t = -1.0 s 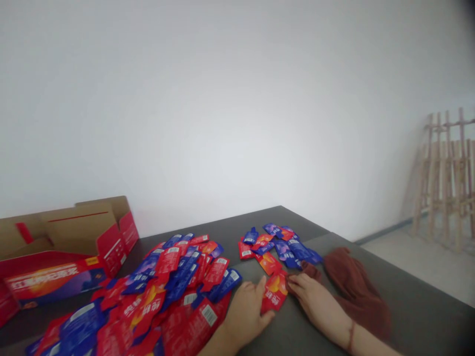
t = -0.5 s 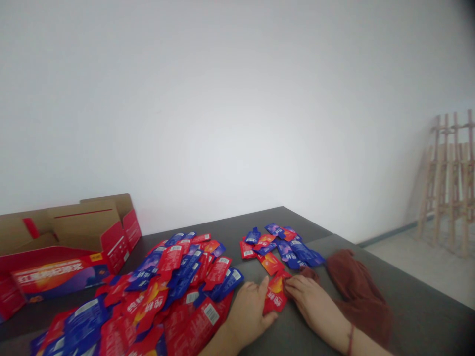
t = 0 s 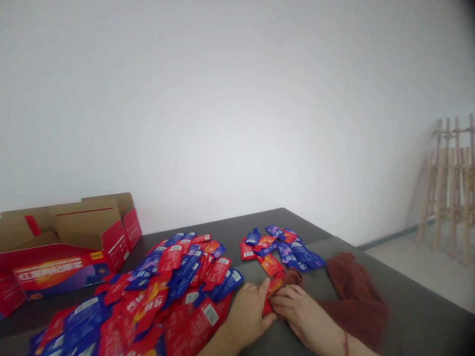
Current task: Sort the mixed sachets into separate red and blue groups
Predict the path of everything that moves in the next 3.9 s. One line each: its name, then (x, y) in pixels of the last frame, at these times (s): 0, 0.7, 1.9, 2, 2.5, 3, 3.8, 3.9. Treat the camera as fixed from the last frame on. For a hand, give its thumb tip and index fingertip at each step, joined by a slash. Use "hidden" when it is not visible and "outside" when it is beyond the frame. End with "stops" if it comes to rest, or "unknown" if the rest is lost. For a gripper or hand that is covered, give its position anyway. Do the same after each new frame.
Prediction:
red sachet: (271, 294) (274, 298) (273, 301) (272, 304) (272, 282) (270, 288) (265, 291) (261, 291)
left hand: (274, 319)/(271, 282) (273, 317)/(269, 279) (274, 318)/(270, 280) (274, 317)/(270, 281) (258, 290)/(264, 283) (254, 308)/(261, 290) (254, 301)/(257, 273) (254, 301)/(257, 272)
right hand: (280, 319)/(264, 311) (286, 297)/(268, 284) (283, 300)/(268, 293) (282, 304)/(266, 298) (301, 277)/(289, 265) (293, 293)/(277, 279) (273, 286)/(268, 282) (267, 291)/(263, 288)

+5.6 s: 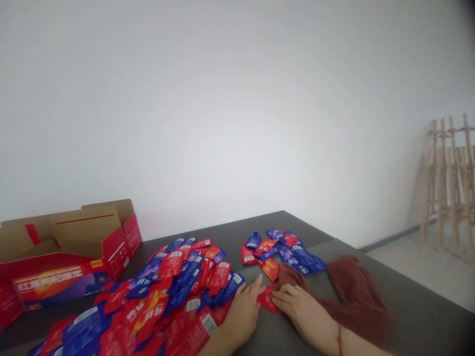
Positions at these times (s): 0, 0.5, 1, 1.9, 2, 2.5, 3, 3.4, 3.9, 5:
brown cloth: (356, 303) (355, 302) (362, 305) (365, 298) (366, 298) (365, 299) (365, 301) (364, 297) (364, 296) (364, 300)
red sachet: (268, 299) (263, 297) (272, 297) (287, 292) (287, 292) (200, 256) (197, 262) (202, 294) stops
red sachet: (270, 268) (270, 268) (270, 268) (270, 268) (270, 268) (270, 268) (270, 268) (274, 267) (276, 270) (278, 300)
left hand: (256, 309)/(264, 278) (256, 307)/(264, 276) (255, 309)/(266, 279) (278, 305)/(274, 298) (274, 301)/(272, 298) (197, 267)/(201, 266) (218, 276)/(216, 274) (287, 289)/(279, 270) (273, 274)/(280, 265) (268, 306)/(275, 295)
right hand: (282, 311)/(267, 302) (266, 312)/(253, 310) (291, 308)/(274, 303) (301, 291)/(288, 292) (302, 290)/(288, 289) (298, 291)/(295, 302) (291, 291)/(285, 299) (299, 288)/(285, 283) (301, 281)/(288, 277) (287, 298)/(283, 295)

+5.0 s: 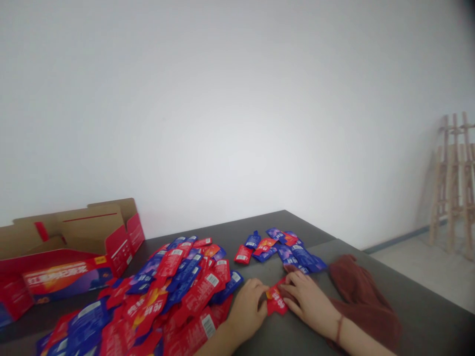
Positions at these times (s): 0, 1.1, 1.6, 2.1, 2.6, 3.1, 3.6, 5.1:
brown cloth: (362, 301) (360, 298) (362, 306) (359, 305) (361, 301) (358, 302) (361, 302) (362, 311)
left hand: (265, 305)/(273, 295) (270, 313)/(267, 280) (269, 314)/(274, 285) (268, 315)/(271, 279) (269, 315)/(270, 277) (269, 315)/(271, 278) (269, 315)/(270, 277) (263, 309)/(272, 282)
right hand: (284, 298)/(281, 295) (287, 289)/(286, 292) (281, 313)/(275, 310) (279, 311)/(272, 307) (283, 293)/(280, 294) (276, 304)/(271, 301) (285, 301)/(278, 298) (276, 315)/(274, 318)

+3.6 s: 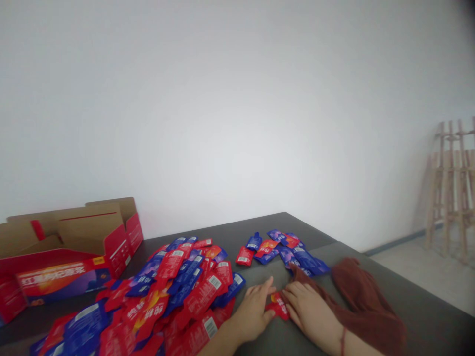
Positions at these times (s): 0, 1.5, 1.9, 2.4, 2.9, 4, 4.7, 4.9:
red sachet: (278, 306) (274, 305) (271, 305) (285, 306) (277, 310) (279, 295) (275, 300) (268, 303)
left hand: (272, 318)/(273, 280) (266, 312)/(275, 285) (263, 310)/(275, 285) (262, 313)/(276, 284) (263, 314)/(277, 287) (269, 294)/(273, 289) (264, 315)/(269, 292) (266, 313)/(271, 290)
right hand: (288, 304)/(281, 301) (279, 319)/(277, 321) (278, 320)/(279, 324) (296, 294)/(295, 300) (282, 296)/(280, 302) (303, 283)/(298, 280) (290, 309)/(280, 311) (275, 310)/(270, 315)

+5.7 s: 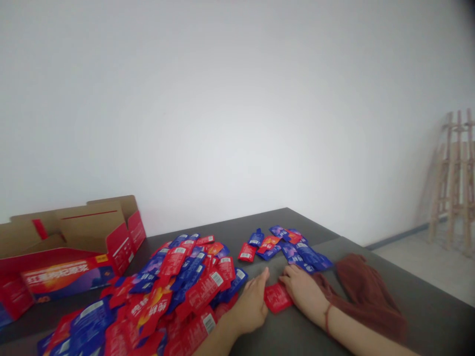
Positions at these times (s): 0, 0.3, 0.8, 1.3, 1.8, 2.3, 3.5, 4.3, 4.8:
red sachet: (277, 298) (270, 299) (272, 299) (266, 299) (269, 300) (286, 289) (196, 250) (198, 271) (198, 271)
red sachet: (247, 253) (247, 253) (247, 253) (247, 253) (247, 253) (247, 253) (247, 253) (264, 268) (284, 283)
left hand: (261, 309)/(268, 271) (261, 307)/(266, 268) (262, 305)/(272, 274) (264, 306)/(274, 274) (260, 307)/(272, 274) (289, 303)/(282, 271) (205, 260)/(207, 251) (277, 283)/(274, 284) (283, 297)/(274, 282)
right hand: (284, 282)/(280, 287) (275, 292)/(269, 294) (279, 304)/(273, 311) (276, 309)/(269, 317) (282, 300)/(275, 306) (289, 292)/(280, 298) (293, 287)/(286, 295) (293, 285)/(285, 289) (297, 278)/(285, 273)

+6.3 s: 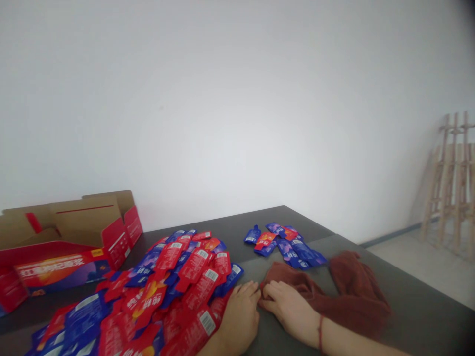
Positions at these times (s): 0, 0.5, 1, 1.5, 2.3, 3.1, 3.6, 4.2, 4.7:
brown cloth: (352, 299) (357, 298) (355, 295) (353, 293) (359, 294) (360, 290) (357, 296) stops
red sachet: (267, 293) (269, 292) (274, 293) (272, 290) (273, 294) (278, 288) (271, 289) stops
left hand: (254, 314)/(264, 292) (256, 311)/(265, 292) (259, 308)/(266, 292) (248, 308)/(261, 291) (264, 309)/(265, 294) (252, 299)/(262, 290) (255, 302)/(262, 298) (251, 305)/(258, 298) (254, 307)/(259, 299)
right hand: (264, 306)/(261, 308) (276, 288)/(272, 291) (285, 275)/(280, 277) (277, 278)/(276, 279) (290, 291)/(274, 282) (285, 274)/(277, 277) (283, 284)/(278, 282) (276, 280)/(272, 287) (288, 298)/(276, 299)

